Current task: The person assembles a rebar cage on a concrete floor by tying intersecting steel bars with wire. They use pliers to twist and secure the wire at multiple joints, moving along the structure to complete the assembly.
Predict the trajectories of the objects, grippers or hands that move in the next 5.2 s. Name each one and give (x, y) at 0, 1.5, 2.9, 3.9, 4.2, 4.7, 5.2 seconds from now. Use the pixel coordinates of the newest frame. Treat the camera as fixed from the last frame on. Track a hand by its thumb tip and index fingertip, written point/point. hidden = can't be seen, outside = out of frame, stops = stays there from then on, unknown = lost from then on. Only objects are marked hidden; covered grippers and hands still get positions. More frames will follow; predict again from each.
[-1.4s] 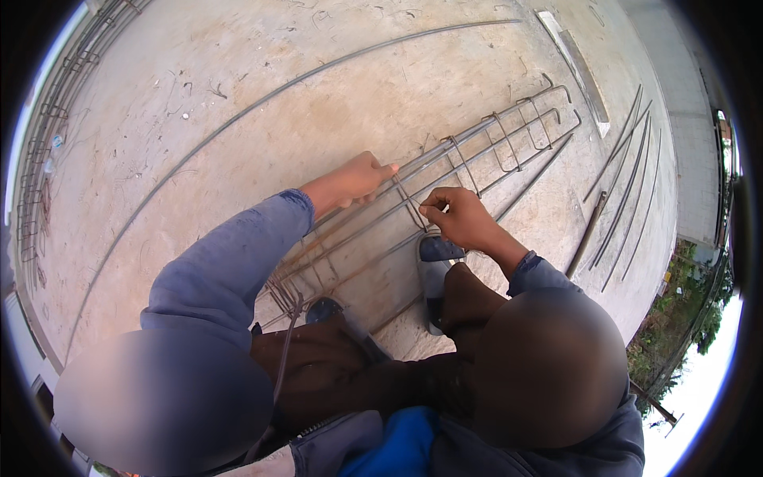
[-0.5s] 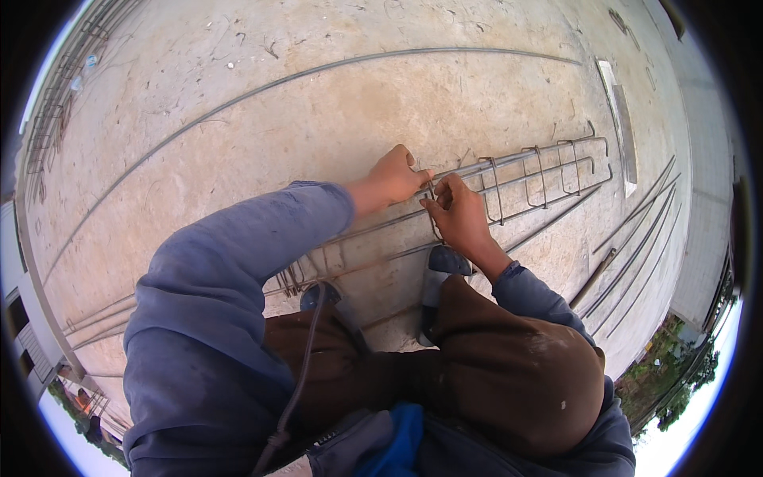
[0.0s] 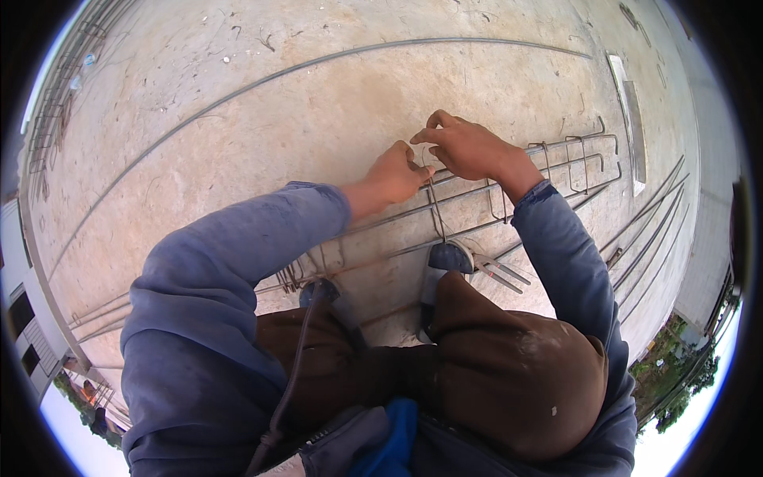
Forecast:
thin tie wire: (422, 155) (421, 163) (430, 174) (427, 172) (431, 180) stops
left hand: (431, 170)/(411, 166) (428, 184)/(420, 193) (429, 180)/(418, 186) (428, 167)/(421, 186) (425, 169)/(418, 186) (431, 175)/(414, 190) (430, 179)/(410, 197)
right hand: (439, 156)/(421, 144) (427, 150)/(427, 148) (438, 176)/(445, 181) (434, 175)/(441, 179) (442, 183)/(447, 190) (433, 185)/(438, 186) (440, 176)/(453, 164)

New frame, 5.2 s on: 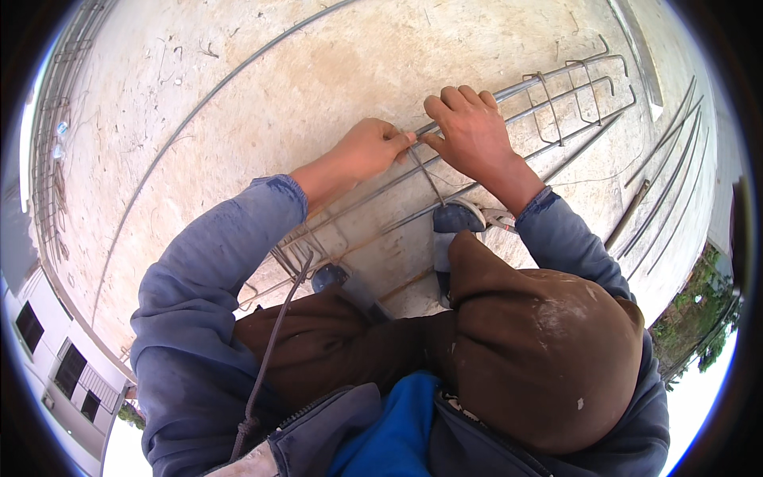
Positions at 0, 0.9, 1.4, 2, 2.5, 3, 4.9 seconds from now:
long-handled steel pliers: (500, 219) (500, 219) (500, 219) (500, 219) (500, 219) (500, 219) (482, 115)
thin tie wire: (417, 140) (407, 132) (427, 155) (409, 119) (423, 126) (415, 119) (369, 12)
left hand: (414, 138)/(398, 161) (406, 125)/(408, 149) (416, 127)/(414, 152) (409, 129)/(411, 136) (415, 135)/(415, 135) (384, 118)/(391, 113) (402, 20)/(406, 59)
right hand: (424, 133)/(436, 115) (428, 141)/(410, 113) (438, 170)/(445, 164) (408, 102)/(415, 98) (443, 130)/(443, 127) (433, 107)/(424, 103) (520, 117)/(523, 107)

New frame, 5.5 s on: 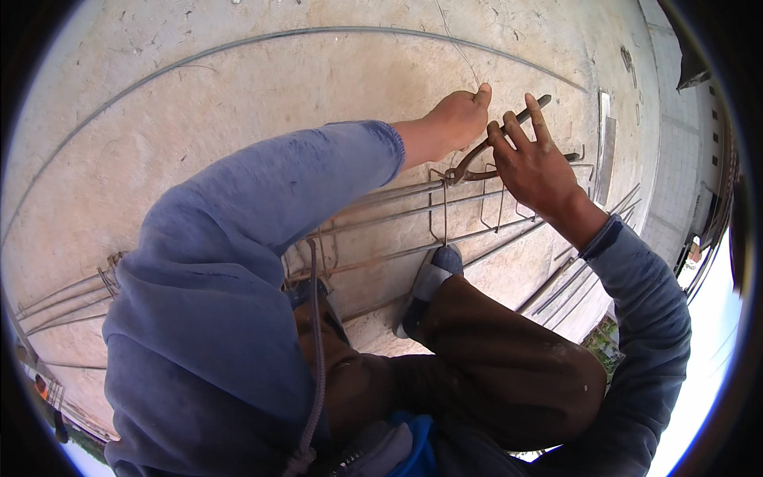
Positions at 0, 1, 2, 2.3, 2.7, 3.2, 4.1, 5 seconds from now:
long-handled steel pliers: (491, 155) hidden (475, 114) (480, 139) (471, 143) (486, 105) (480, 141) (545, 163)
thin tie wire: (465, 57) (537, 48) hidden hidden (564, 51) hidden hidden hidden
left hand: (491, 86)/(484, 123) (519, 160)/(496, 152) (490, 141)/(477, 136) (511, 144)/(504, 141) (520, 135)/(501, 134) (514, 125)/(487, 121) (520, 149)/(504, 143) (547, 111)/(515, 73)
right hand: (505, 160)/(506, 144) (512, 123)/(503, 119) (487, 99)/(474, 89) (510, 105)/(500, 90) (487, 98)/(483, 90) (496, 96)/(507, 94) (510, 119)/(506, 98) (549, 217)/(559, 200)

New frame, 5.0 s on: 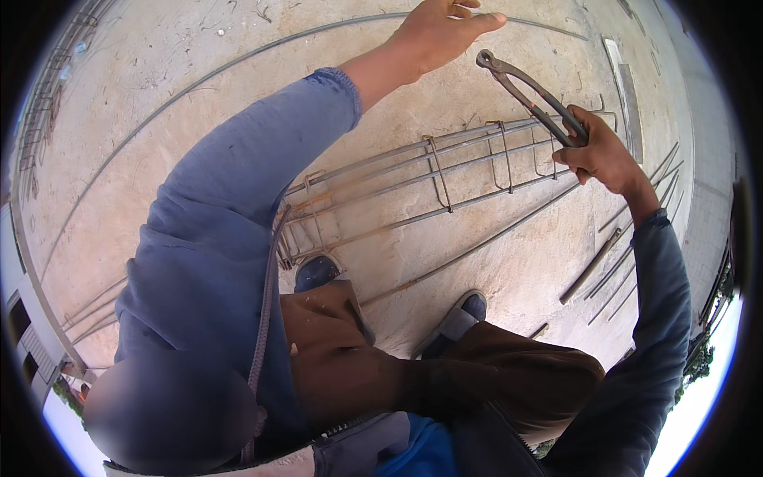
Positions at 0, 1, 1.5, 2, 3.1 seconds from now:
long-handled steel pliers: (533, 97) (391, 236) (437, 234) hidden (405, 259)
thin tie wire: hidden (423, 302) (241, 274) (277, 327) (333, 245)
left hand: (505, 37)/(475, 19) (383, 243)/(388, 248) (235, 301)/(229, 290) (272, 357)/(269, 344) (325, 259)/(333, 247)
right hand: (558, 159)/(567, 139) (412, 259)/(388, 253) (463, 270)/(439, 236) (360, 317)/(349, 295) (348, 234)/(312, 169)

